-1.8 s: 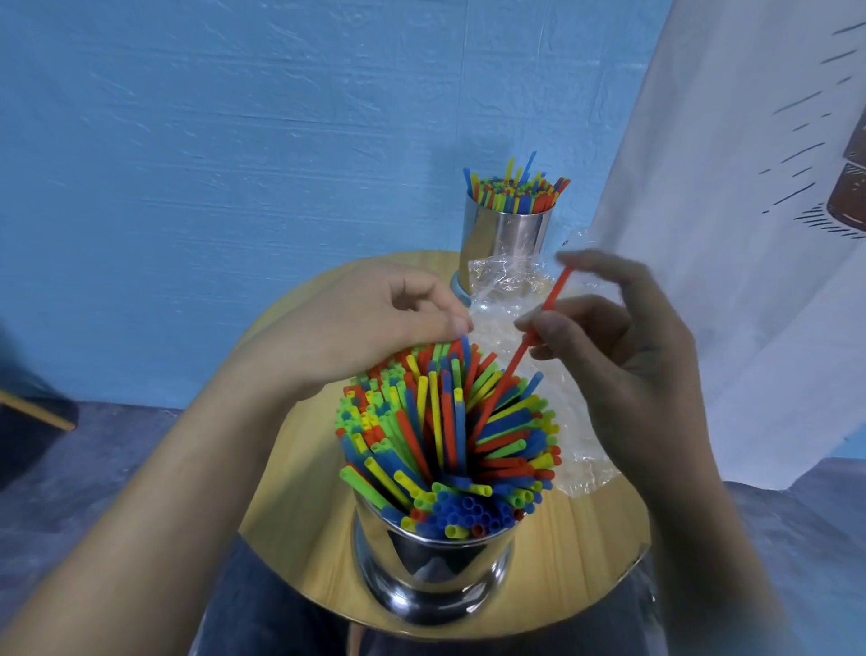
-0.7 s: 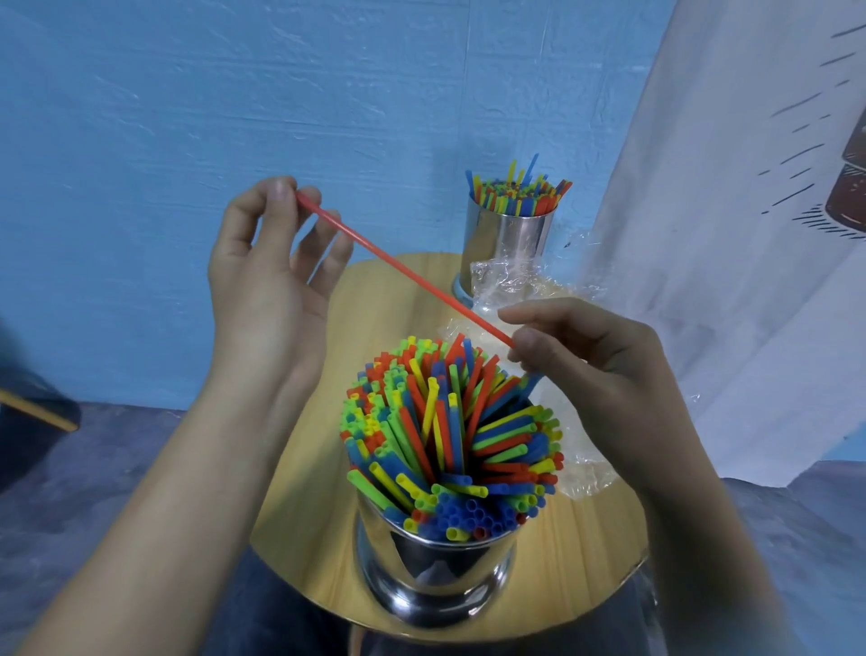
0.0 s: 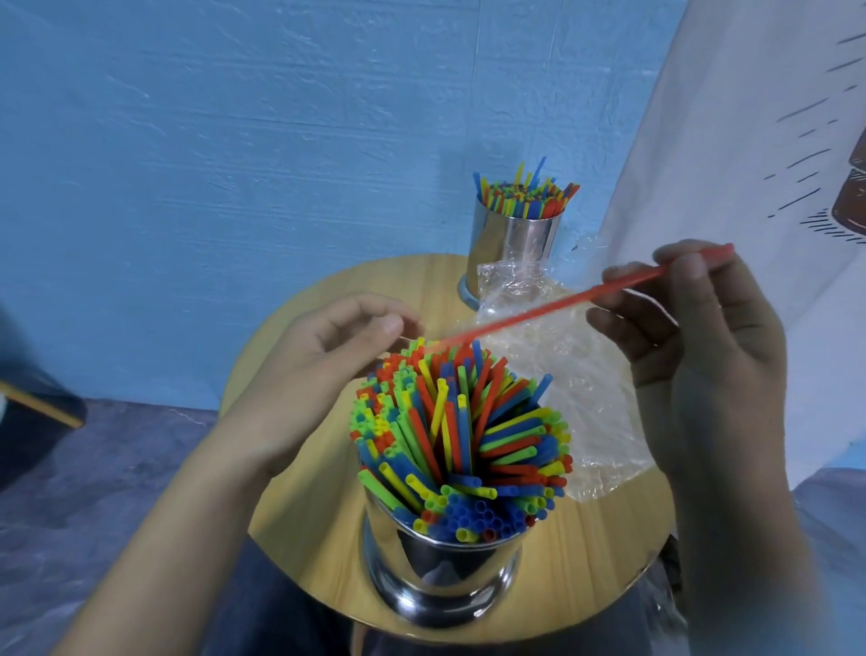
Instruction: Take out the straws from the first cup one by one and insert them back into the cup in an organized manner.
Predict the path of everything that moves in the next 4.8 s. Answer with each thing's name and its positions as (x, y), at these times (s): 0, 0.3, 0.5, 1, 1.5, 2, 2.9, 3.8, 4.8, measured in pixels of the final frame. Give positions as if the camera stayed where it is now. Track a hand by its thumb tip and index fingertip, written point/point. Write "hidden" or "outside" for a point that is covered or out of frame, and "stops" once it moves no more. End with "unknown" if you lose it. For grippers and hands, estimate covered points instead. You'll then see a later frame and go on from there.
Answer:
red straw: (582, 298) (617, 307) (626, 318) (500, 414) hidden hidden hidden hidden hidden
green straw: hidden hidden hidden hidden hidden hidden (436, 285) (516, 290) hidden
left hand: (402, 321)/(416, 329) (432, 346)/(466, 344) (439, 340)/(465, 343) (464, 347)/(488, 358) (483, 359)/(484, 360) (477, 335)/(488, 326) (427, 192)/(424, 179) (371, 275)/(384, 275) (478, 358)/(497, 366)
right hand: (685, 258)/(654, 263) (724, 251)/(696, 246) (728, 255)/(695, 245) (514, 351)/(509, 377) (526, 342)/(510, 350) (529, 332)/(505, 338) (524, 328)/(498, 334) (619, 302)/(599, 290) (532, 338)/(513, 367)

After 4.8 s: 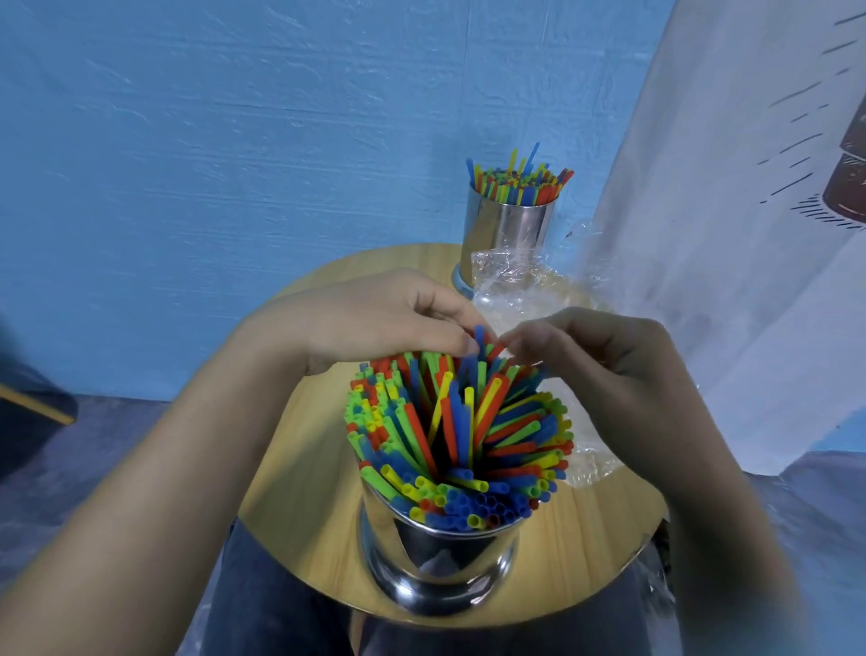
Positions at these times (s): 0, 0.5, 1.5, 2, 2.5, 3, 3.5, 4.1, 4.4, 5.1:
steel cup of colorful straws: (441, 514) (441, 514) (441, 514) (441, 514) (441, 514) (441, 514) (441, 514) (427, 465) (423, 475) (427, 475)
red straw: hidden hidden (470, 314) (433, 231) (596, 251) (616, 304) (511, 350) hidden hidden hidden
left hand: (472, 344)/(492, 352) (481, 350)/(490, 356) (490, 252)/(492, 229) (358, 149)/(347, 137) (436, 242)/(430, 231) (495, 292)/(523, 269) (454, 328)/(490, 335) (402, 308)/(430, 309) (436, 309)/(448, 304) (457, 329)/(456, 336)
right hand: (527, 323)/(508, 353) (543, 350)/(505, 361) (544, 326)/(510, 322) (527, 326)/(514, 319) (695, 259)/(670, 254) (690, 268)/(655, 281) (539, 303)/(530, 294) (517, 353)/(492, 332) (508, 338)/(468, 336) (503, 325)/(462, 328)

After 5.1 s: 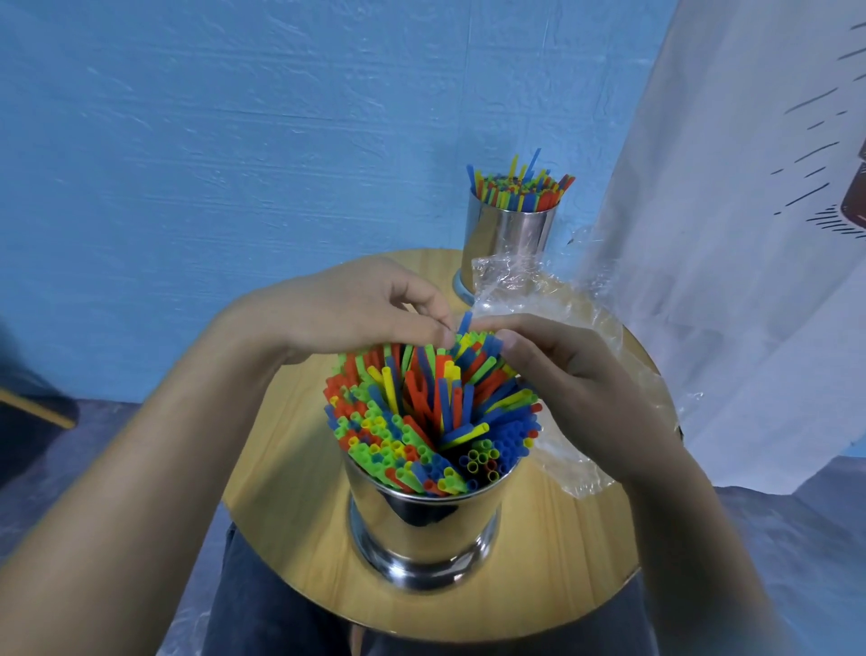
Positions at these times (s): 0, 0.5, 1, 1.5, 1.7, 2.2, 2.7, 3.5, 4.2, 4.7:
green straw: hidden (440, 320) (436, 327) (442, 325) (427, 289) (377, 244) (423, 257) (577, 301) (497, 355) hidden
left hand: (457, 338)/(456, 346) (455, 288)/(449, 296) (462, 303)/(473, 284) (465, 282)/(473, 275) (445, 221)/(442, 206) (286, 136)/(279, 144) (303, 191)/(294, 199) (451, 329)/(468, 313) (458, 350)/(457, 337) (451, 267)/(449, 264)
right hand: (504, 335)/(462, 338) (504, 334)/(465, 331) (516, 324)/(475, 321) (519, 327)/(482, 326) (513, 331)/(480, 328) (512, 331)/(483, 309) (505, 320)/(490, 317) (726, 258)/(687, 271) (525, 318)/(506, 311) (498, 330)/(492, 343)

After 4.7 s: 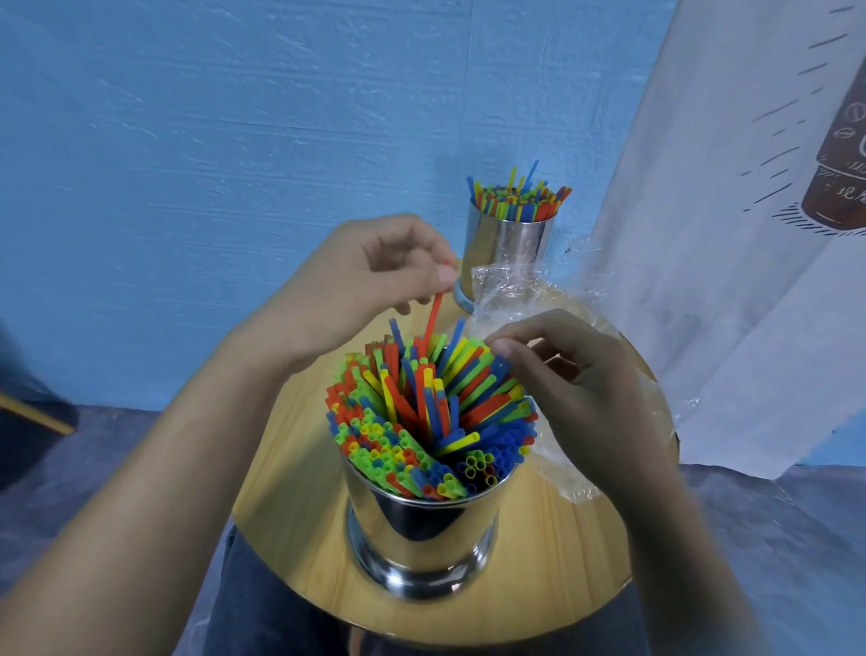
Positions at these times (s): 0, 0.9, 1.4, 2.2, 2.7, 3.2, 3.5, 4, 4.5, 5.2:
red straw: (432, 325) (534, 285) (565, 323) hidden hidden hidden hidden hidden hidden hidden
yellow straw: hidden hidden hidden hidden hidden (464, 338) (469, 331) (450, 343) (395, 235) (488, 274)
left hand: (452, 276)/(450, 273) (400, 272)/(397, 272) (458, 329)/(478, 328) (458, 352)/(479, 346) (449, 360)/(442, 357) (473, 351)/(459, 358) (486, 342)/(471, 348) (478, 326)/(468, 327) (358, 167)/(360, 149) (376, 248)/(366, 256)
right hand: (497, 337)/(492, 349) (599, 295)/(583, 278) (604, 282)/(611, 263) (493, 355)/(493, 344) (486, 342)/(462, 348) (489, 336)/(464, 332) (484, 332)/(475, 329) (492, 333)/(481, 322) (495, 333)/(478, 324) (560, 296)/(543, 274)

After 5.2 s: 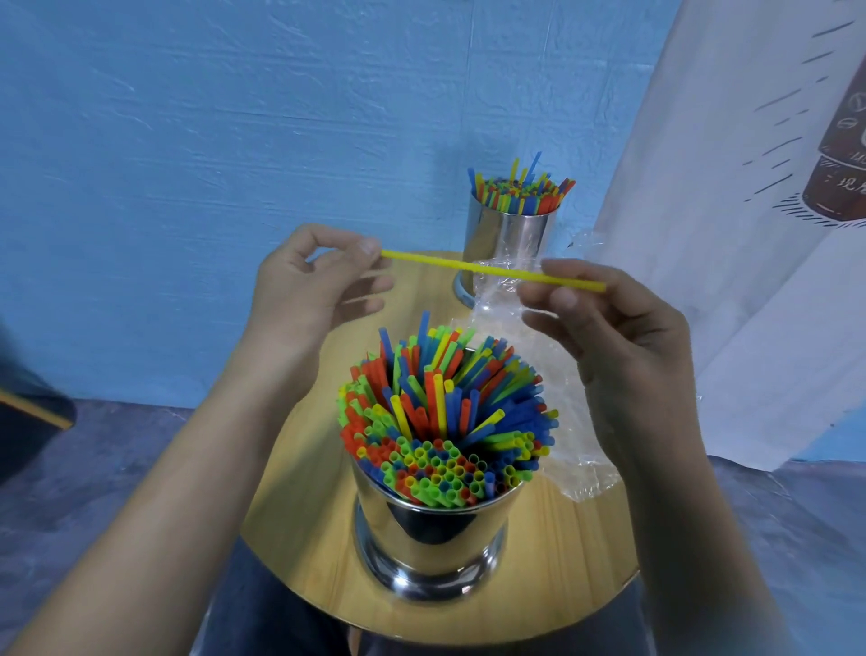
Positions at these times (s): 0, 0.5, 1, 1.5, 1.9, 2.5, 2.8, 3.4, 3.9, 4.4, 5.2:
steel cup of colorful straws: (434, 498) (434, 498) (434, 498) (427, 481) stops
yellow straw: (490, 269) (507, 301) (525, 334) hidden hidden hidden hidden hidden hidden hidden hidden
red straw: hidden hidden hidden hidden hidden hidden hidden hidden (438, 297) (388, 241) (620, 291)
left hand: (375, 242)/(364, 250) (441, 350)/(475, 343) (432, 345)/(468, 346) (406, 333)/(442, 327) (457, 348)/(452, 340) (466, 345)/(456, 341) (475, 347)/(466, 340) (477, 345)/(473, 347) (460, 248)/(460, 230) (314, 170)/(288, 147) (453, 323)/(465, 327)

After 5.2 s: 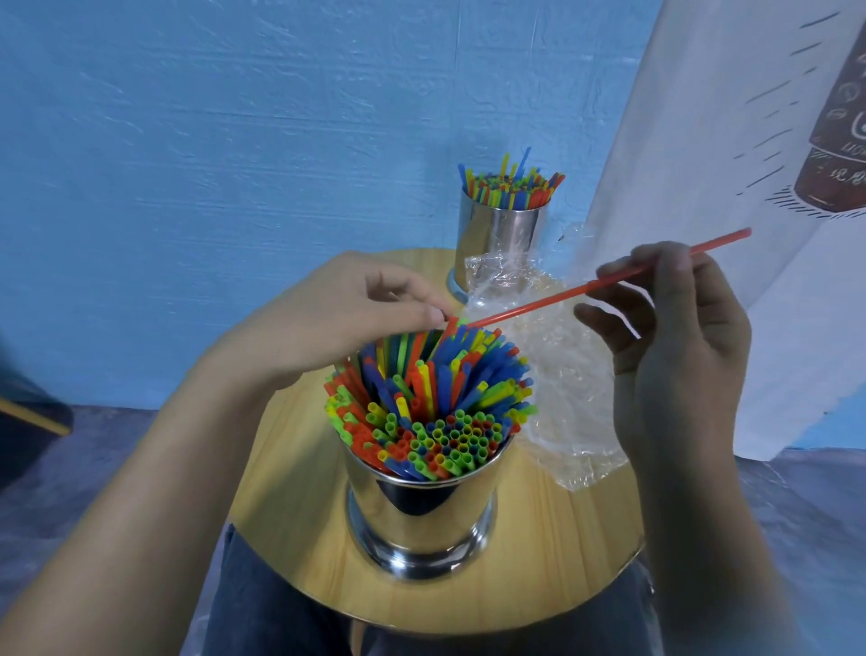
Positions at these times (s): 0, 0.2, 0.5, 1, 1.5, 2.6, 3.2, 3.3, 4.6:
red straw: (606, 280) (606, 277) (526, 315) hidden hidden hidden hidden hidden hidden
blue straw: hidden hidden (399, 277) (434, 208) (616, 276) (490, 354) hidden hidden hidden
yellow straw: hidden hidden hidden hidden hidden hidden (374, 234) (372, 233) (558, 318)
left hand: (444, 316)/(455, 320) (436, 304)/(446, 309) (386, 201)/(400, 193) (298, 176)/(299, 183) (461, 328)/(474, 301) (443, 314)/(456, 307) (309, 138)/(307, 127) (292, 143)/(287, 140) (442, 339)/(443, 310)
right hand: (671, 253)/(629, 263) (653, 253)/(639, 241) (551, 288)/(577, 246) (488, 328)/(494, 310) (683, 255)/(656, 265) (524, 312)/(516, 299) (498, 320)/(492, 303) (500, 320)/(495, 292) (614, 264)/(597, 267)

